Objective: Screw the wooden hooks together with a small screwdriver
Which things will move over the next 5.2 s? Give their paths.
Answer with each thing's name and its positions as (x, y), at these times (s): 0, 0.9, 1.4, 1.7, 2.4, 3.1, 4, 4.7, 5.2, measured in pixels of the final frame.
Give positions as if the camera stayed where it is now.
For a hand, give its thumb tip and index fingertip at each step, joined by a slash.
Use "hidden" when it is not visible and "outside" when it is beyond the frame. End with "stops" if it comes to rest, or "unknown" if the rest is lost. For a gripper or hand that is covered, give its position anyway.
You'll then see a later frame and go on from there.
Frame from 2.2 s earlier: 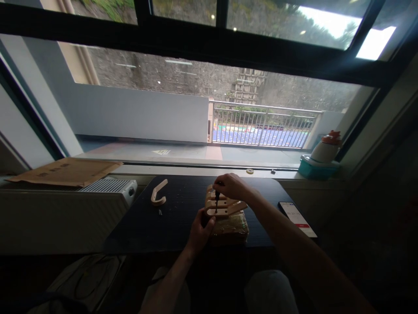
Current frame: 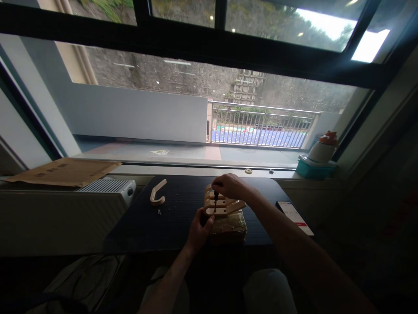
right hand: (214, 188)/(213, 190) (212, 186)/(211, 189) (215, 187)/(210, 189) (212, 185)/(212, 189) (213, 187)/(213, 189) (213, 187)/(211, 189) (212, 188)/(211, 189) (217, 188)/(209, 181) (217, 188)/(209, 180)

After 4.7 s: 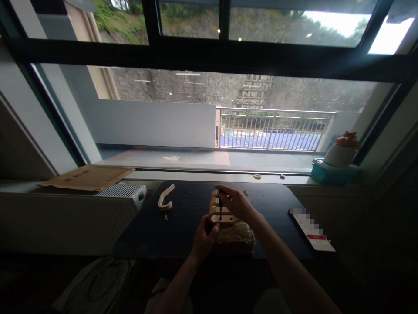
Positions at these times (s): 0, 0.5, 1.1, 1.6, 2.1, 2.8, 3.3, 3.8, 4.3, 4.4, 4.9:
right hand: (222, 194)/(214, 187) (222, 194)/(215, 185) (220, 193)/(215, 185) (222, 192)/(216, 185) (218, 193)/(213, 188) (218, 195)/(213, 189) (219, 193)/(217, 190) stops

